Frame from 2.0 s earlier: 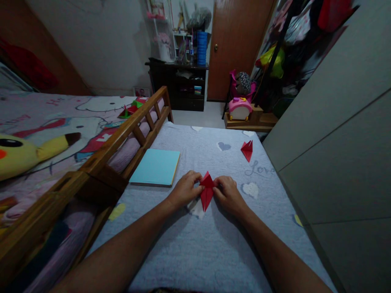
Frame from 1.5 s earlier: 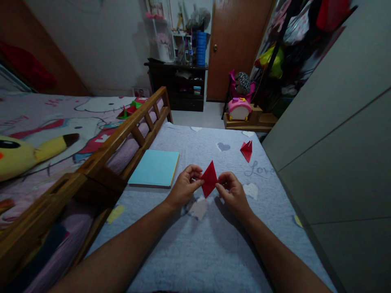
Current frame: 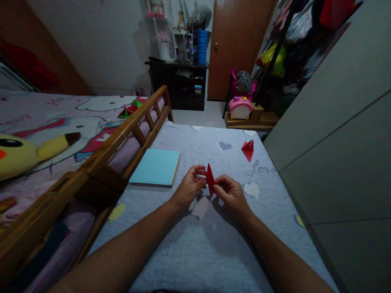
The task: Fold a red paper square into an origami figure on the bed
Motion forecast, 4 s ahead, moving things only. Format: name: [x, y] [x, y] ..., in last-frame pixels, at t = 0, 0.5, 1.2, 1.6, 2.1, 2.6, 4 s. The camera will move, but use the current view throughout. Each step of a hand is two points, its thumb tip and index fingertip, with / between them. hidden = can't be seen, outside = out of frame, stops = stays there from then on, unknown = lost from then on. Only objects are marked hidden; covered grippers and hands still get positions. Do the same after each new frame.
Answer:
left hand: [210, 180]/[206, 169] [206, 176]/[200, 174] [215, 190]/[214, 185] [210, 185]/[213, 183] [207, 189]/[213, 189] [206, 188]/[211, 189] [211, 187]/[209, 186]

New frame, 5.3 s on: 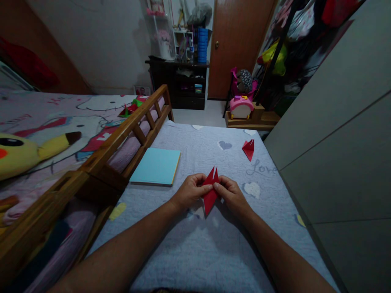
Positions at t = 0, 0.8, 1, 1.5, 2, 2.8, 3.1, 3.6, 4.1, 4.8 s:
left hand: [216, 187]/[211, 186] [209, 187]/[210, 183] [213, 197]/[214, 196] [209, 199]/[214, 196] [212, 199]/[214, 197] [210, 198]/[217, 190] [210, 198]/[217, 189] [210, 199]/[216, 190] [210, 199]/[216, 189] [210, 200]/[215, 193]
right hand: [213, 184]/[211, 187] [215, 185]/[215, 179] [215, 185]/[211, 184] [215, 191]/[208, 185] [215, 189]/[209, 183] [218, 188]/[210, 178] [218, 188]/[209, 177] [215, 187]/[210, 175] [215, 179]/[210, 169] [215, 185]/[207, 177]

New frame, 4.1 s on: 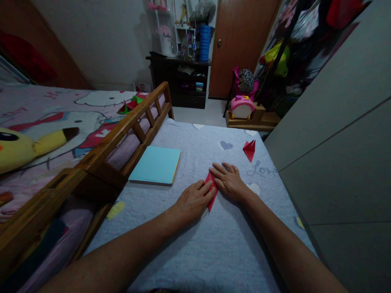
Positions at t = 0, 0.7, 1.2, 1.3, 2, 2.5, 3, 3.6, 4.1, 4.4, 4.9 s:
left hand: [209, 199]/[216, 190] [209, 201]/[214, 193] [208, 200]/[213, 196] [208, 197]/[212, 194] [206, 189]/[207, 191] [205, 197]/[206, 197] [205, 201]/[211, 194] [206, 188]/[206, 189] [205, 186]/[205, 186] stops
right hand: [215, 179]/[210, 169] [215, 186]/[207, 177] [219, 175]/[215, 163] [219, 179]/[213, 170] [211, 188]/[211, 180] [220, 186]/[216, 170] [218, 197]/[209, 192] [216, 188]/[214, 190] [217, 185]/[215, 187] stops

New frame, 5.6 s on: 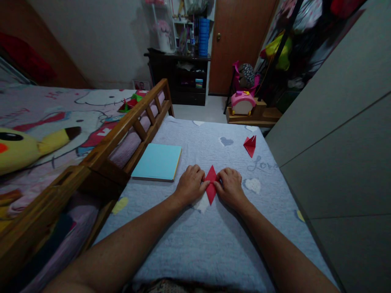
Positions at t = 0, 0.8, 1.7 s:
left hand: [209, 182]/[204, 181] [208, 191]/[210, 189] [200, 193]/[204, 192]
right hand: [214, 181]/[217, 181] [214, 180]/[216, 180] [222, 181]/[220, 168]

